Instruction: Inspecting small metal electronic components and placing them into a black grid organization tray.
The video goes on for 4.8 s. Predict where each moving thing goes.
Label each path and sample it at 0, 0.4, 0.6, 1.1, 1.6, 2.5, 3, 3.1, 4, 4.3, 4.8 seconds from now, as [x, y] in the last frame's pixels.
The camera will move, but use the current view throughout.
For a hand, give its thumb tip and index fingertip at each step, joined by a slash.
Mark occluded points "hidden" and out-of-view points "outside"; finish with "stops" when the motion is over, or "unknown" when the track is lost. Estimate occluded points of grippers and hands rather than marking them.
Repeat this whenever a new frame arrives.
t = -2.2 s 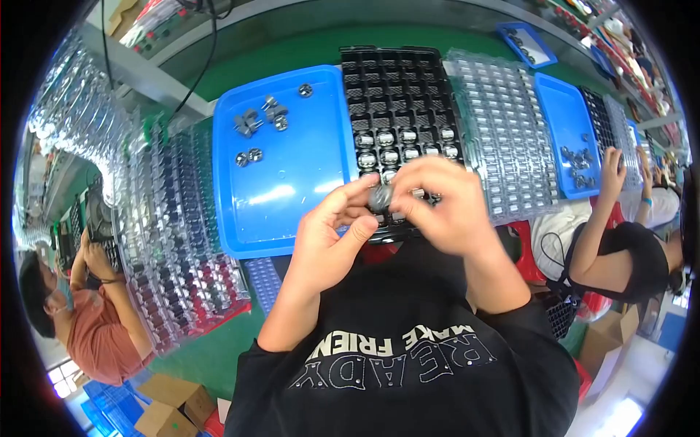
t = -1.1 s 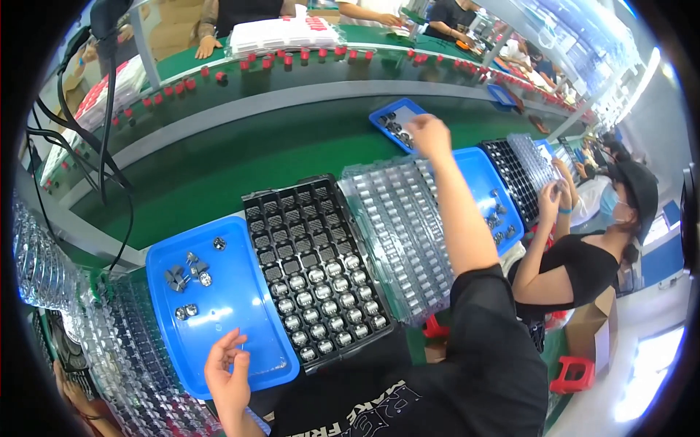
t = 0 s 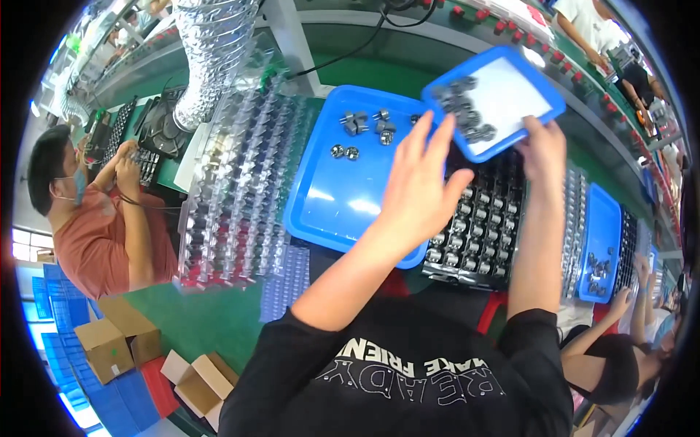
small blue tray with white liner: [493, 102] [451, 112] [458, 116] [515, 89] [518, 56] [546, 73] stops
round gray metal component: hidden hidden hidden hidden hidden [354, 185] [360, 196] [358, 194] [410, 198] [426, 221] [432, 231]
small silver metal insert: hidden hidden hidden hidden hidden hidden hidden hidden hidden [460, 236] [442, 236]
left hand: [462, 175]/[445, 121] [402, 175]/[399, 134] [415, 179]/[428, 151] [384, 204]/[382, 166] [383, 200]/[377, 175] [351, 190]/[349, 169] [348, 192]/[357, 173] [348, 190]/[356, 172] [399, 201]/[409, 183] [413, 226]/[421, 198] [429, 245]/[425, 196]
right hand: [523, 115]/[523, 111] [469, 144]/[492, 129] [483, 136]/[502, 130] [542, 109]/[540, 110] [525, 62]/[523, 68] [568, 263]/[572, 253] [565, 291]/[573, 291] [564, 286]/[572, 286] [542, 252]/[542, 241] [457, 244]/[464, 224] [432, 248]/[451, 225]

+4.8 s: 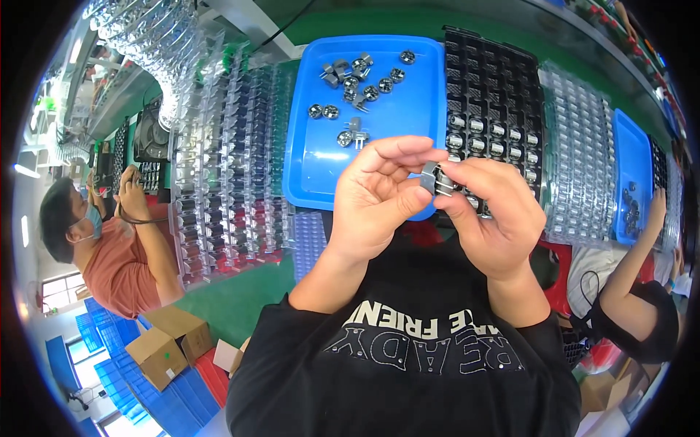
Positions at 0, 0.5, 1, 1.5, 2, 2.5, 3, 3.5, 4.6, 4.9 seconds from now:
round gray metal component: [430, 178] [433, 190] [526, 122] [534, 123] stops
round gray metal component: [417, 154] [417, 154] [417, 154] [397, 126] [405, 134] [414, 144] [433, 148] [448, 180] [487, 147] [515, 116]
small silver metal insert: hidden hidden hidden hidden hidden hidden hidden [477, 188] [490, 149] hidden
left hand: [431, 195]/[418, 138] [430, 205]/[424, 153] [413, 168]/[417, 136] [399, 134]/[407, 116] [423, 142]/[436, 121] [427, 155]/[425, 133] [419, 136]/[433, 115] [447, 196]/[450, 154] [422, 181]/[422, 148] [360, 154]/[360, 131]
right hand: [436, 198]/[453, 168] [437, 206]/[455, 180] [538, 126]/[540, 124] [554, 184]/[559, 168] [597, 226]/[603, 226] [603, 225]/[606, 222] [619, 222]/[619, 219] [481, 194]/[483, 174] [496, 159]/[500, 152] [519, 122]/[518, 118]

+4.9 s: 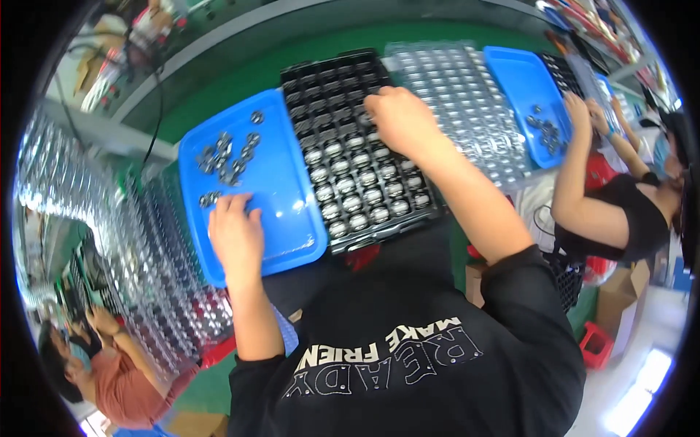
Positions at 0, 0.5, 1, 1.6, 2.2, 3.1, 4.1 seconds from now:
round gray metal component: hidden hidden [236, 208] [219, 197] [278, 216] [310, 199] [349, 120]
left hand: [253, 216]/[245, 197] [240, 212]/[241, 201] [248, 217]/[242, 208] [225, 206]/[224, 186] [277, 222]/[294, 190] [315, 215]/[300, 184] [227, 188]/[226, 180]
right hand: [381, 116]/[378, 113] [426, 61]/[431, 50] [474, 48]/[479, 47] [470, 50]/[471, 49] [341, 202]/[332, 179] [331, 195]/[334, 188] [468, 47]/[471, 48]

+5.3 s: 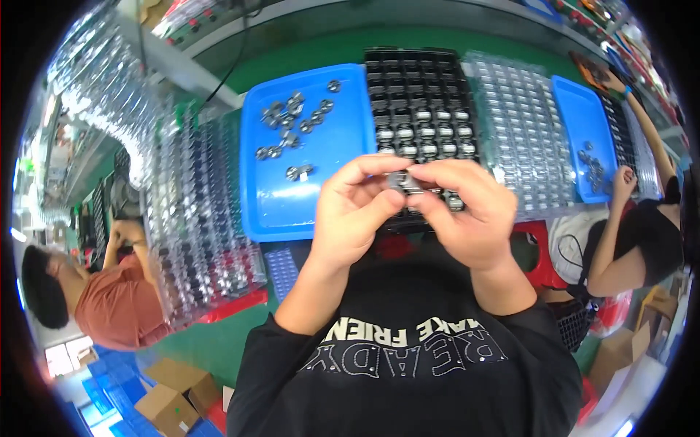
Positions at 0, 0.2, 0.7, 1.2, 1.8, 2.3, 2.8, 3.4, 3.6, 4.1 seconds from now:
round gray metal component: [398, 184] [413, 169] [464, 95] [456, 101] stops
round gray metal component: hidden hidden [307, 168] [297, 170] [286, 169] [379, 151] [374, 171] [376, 187] stops
small silver metal insert: [413, 185] [417, 171] hidden hidden hidden hidden hidden hidden hidden hidden
small silver metal insert: hidden hidden hidden hidden hidden [466, 123] [399, 177] [397, 192] [393, 195] [390, 189]
left hand: [401, 197]/[401, 161] [387, 191]/[385, 152] [315, 171]/[312, 162] [287, 159]/[294, 164] [265, 170]/[278, 153] [370, 162]/[379, 136] [383, 182]/[388, 149] [387, 199]/[392, 172] [385, 201]/[389, 174] [386, 202]/[383, 169]
right hand: [417, 197]/[421, 175] [437, 168]/[442, 161] [475, 99]/[476, 95] [497, 82]/[496, 76] [537, 84]/[538, 83] [475, 118]/[465, 107] [398, 185]/[399, 161] [402, 204]/[400, 180] [393, 206]/[398, 180] [395, 198]/[404, 187]

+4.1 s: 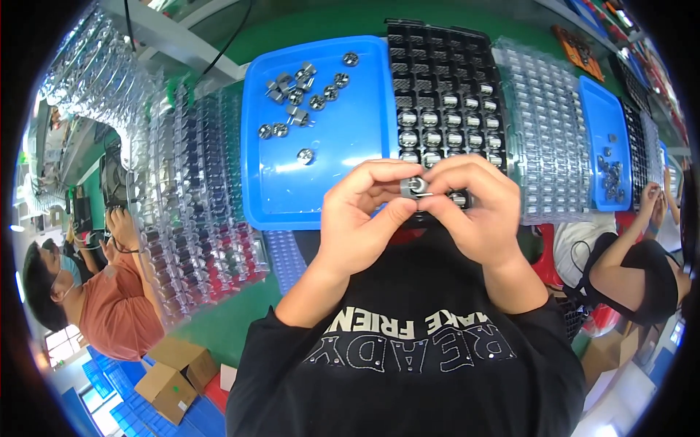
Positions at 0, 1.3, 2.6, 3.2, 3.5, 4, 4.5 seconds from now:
orange fixture board: [579, 52] [579, 52] [579, 52] [579, 52] [579, 52] [579, 52] [516, 24]
round gray metal component: [412, 188] [470, 87] stops
round gray metal component: [306, 156] [325, 154] [383, 204] [387, 215] [417, 147] [429, 97] [429, 97]
left hand: [414, 200]/[413, 163] [320, 163]/[326, 131] [387, 216]/[354, 136] [388, 229]/[370, 143] [374, 175]/[357, 126] [311, 125]/[308, 112] [302, 140]/[272, 111]
right hand: [425, 197]/[437, 186] [579, 100]/[577, 94] [398, 213]/[403, 187] [398, 228]/[403, 205] [436, 148]/[440, 142] [486, 50]/[486, 43] [542, 41]/[542, 49]

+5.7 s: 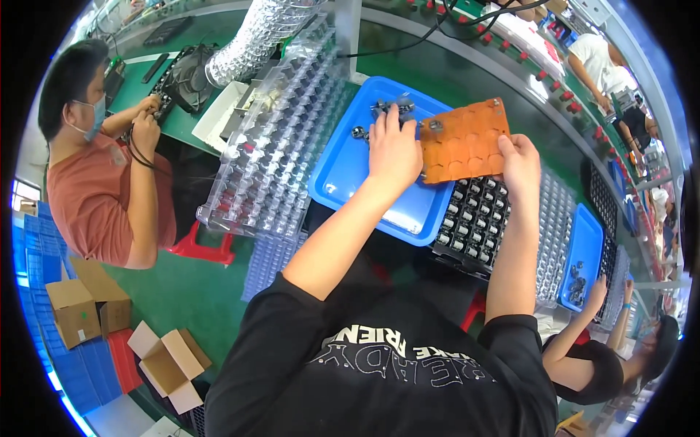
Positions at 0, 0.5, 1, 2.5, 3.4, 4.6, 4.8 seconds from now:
orange fixture board: [465, 141] [488, 140] [484, 118] [520, 73] [520, 73] hidden hidden
round gray metal component: hidden hidden hidden [377, 190] [383, 198] [469, 221] [472, 222]
left hand: [420, 144]/[415, 117] [461, 129]/[464, 122] [422, 177]/[422, 153] [391, 190]/[390, 189] [388, 205]/[391, 190] [461, 225]/[464, 207] [465, 228]/[467, 208]
right hand: [503, 135]/[499, 142] [546, 148]/[532, 148] [526, 128]/[523, 126] [589, 255]/[578, 231] [558, 262]/[560, 262] [467, 236]/[488, 218] [465, 243]/[487, 221]

